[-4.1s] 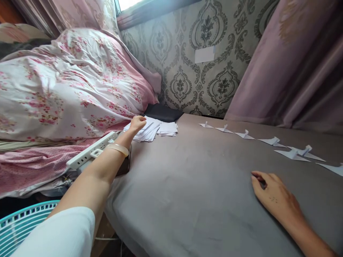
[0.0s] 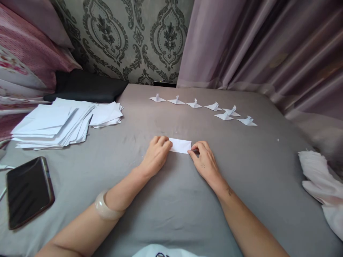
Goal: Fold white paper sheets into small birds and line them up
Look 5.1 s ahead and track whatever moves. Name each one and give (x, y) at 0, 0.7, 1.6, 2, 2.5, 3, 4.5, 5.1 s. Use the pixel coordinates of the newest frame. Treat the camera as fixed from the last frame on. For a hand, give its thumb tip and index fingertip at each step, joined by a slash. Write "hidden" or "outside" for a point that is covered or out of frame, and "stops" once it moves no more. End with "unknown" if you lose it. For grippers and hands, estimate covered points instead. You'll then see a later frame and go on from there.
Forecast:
left hand: (170, 149)/(172, 149) (164, 165)/(168, 161) (178, 155)/(180, 147) (176, 148)/(178, 148) (175, 148)/(174, 147) (173, 153)/(173, 153) (175, 155)/(177, 151) (173, 153)/(174, 150)
right hand: (190, 151)/(190, 151) (190, 158)/(183, 155) (196, 156)/(189, 149) (196, 150)/(191, 143) (189, 158)/(181, 147) (184, 154)/(182, 154) (186, 149)/(181, 143) (185, 154)/(180, 144)

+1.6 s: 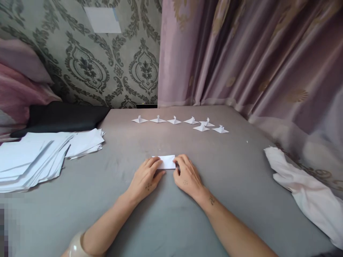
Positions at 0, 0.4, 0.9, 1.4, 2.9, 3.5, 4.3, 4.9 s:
small white square paper sheet: (167, 162) (166, 159) (162, 165) (162, 164) (163, 164) (162, 163) (159, 165) (159, 165)
left hand: (163, 171)/(164, 163) (159, 165)/(162, 165) (158, 165)/(158, 164) (157, 171)/(158, 170) (159, 173)/(162, 168) (158, 170)/(159, 167) (155, 169)/(155, 171) (154, 168)/(154, 171)
right hand: (180, 169)/(173, 164) (178, 163)/(172, 157) (173, 172)/(164, 163) (168, 170)/(166, 169) (170, 164)/(165, 159) (169, 169)/(164, 160) (166, 168)/(164, 168) (164, 165)/(165, 167)

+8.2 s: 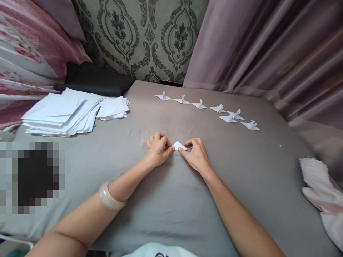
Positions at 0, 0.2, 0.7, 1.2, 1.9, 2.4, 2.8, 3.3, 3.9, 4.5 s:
small white square paper sheet: (178, 146) (177, 146) (180, 147) (184, 148) (185, 152) (181, 146) (184, 148) (185, 149) (187, 149) (187, 147)
left hand: (173, 148)/(169, 147) (171, 148)/(170, 147) (174, 149)/(176, 148) (183, 154)/(181, 149) (184, 155)/(183, 151) (181, 148)/(179, 144) (183, 147)/(183, 149) (184, 147)/(185, 150) (188, 150)/(183, 140) (184, 149)/(183, 139)
right hand: (180, 148)/(184, 146) (186, 149)/(186, 146) (184, 153)/(182, 149) (187, 151)/(186, 151) (190, 152)/(187, 150) (188, 151)/(185, 145) (189, 152)/(186, 147) (189, 152)/(185, 147) (189, 149)/(186, 149) (194, 147)/(191, 146)

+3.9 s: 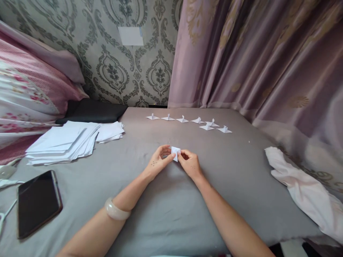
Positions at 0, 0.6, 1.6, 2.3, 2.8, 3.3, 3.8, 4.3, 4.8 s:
small white square paper sheet: (175, 153) (174, 152) (172, 150) (182, 156) (178, 162) (170, 153) stops
left hand: (175, 153)/(171, 147) (172, 153)/(171, 146) (168, 152)/(169, 153) (178, 165)/(180, 156) (176, 158)/(174, 153) (167, 153)/(161, 148) (169, 159)/(171, 153) (169, 159)/(172, 160) (170, 159)/(169, 162)
right hand: (177, 153)/(175, 154) (180, 151)/(178, 151) (179, 151)/(179, 155) (183, 155)/(181, 153) (177, 158)/(182, 145) (180, 156)/(182, 150) (180, 160)/(174, 156) (178, 160)/(175, 156) (179, 160)/(177, 162)

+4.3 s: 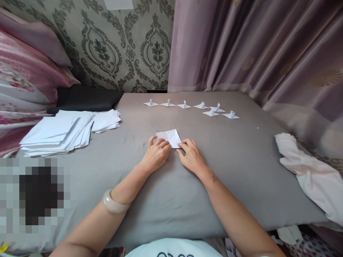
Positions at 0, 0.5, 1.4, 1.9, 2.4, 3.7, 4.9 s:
left hand: (169, 149)/(173, 149) (171, 148)/(169, 151) (171, 148)/(170, 148) (172, 148)/(169, 146) (164, 151)/(165, 151) (172, 152)/(174, 153) (173, 149)/(174, 149)
right hand: (179, 149)/(176, 145) (180, 149)/(178, 151) (182, 148)/(181, 151) (180, 150)/(174, 149) (180, 155)/(171, 152) (188, 160)/(177, 156) (180, 147)/(181, 145)

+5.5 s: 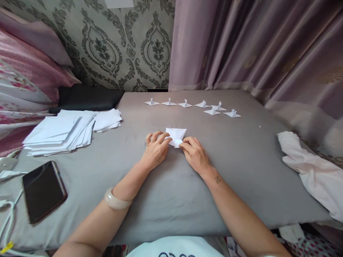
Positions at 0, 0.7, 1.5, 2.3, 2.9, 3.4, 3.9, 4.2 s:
left hand: (166, 145)/(173, 141) (175, 149)/(173, 149) (174, 145)/(169, 148) (170, 144)/(168, 134) (176, 150)/(179, 149) (176, 151)/(181, 150) (173, 151)/(187, 148) (174, 151)/(182, 149)
right hand: (183, 146)/(178, 147) (184, 147)/(183, 148) (186, 150)/(180, 149) (188, 155)/(177, 149) (189, 155)/(180, 155) (198, 154)/(189, 155) (198, 149)/(191, 151) (186, 147)/(185, 144)

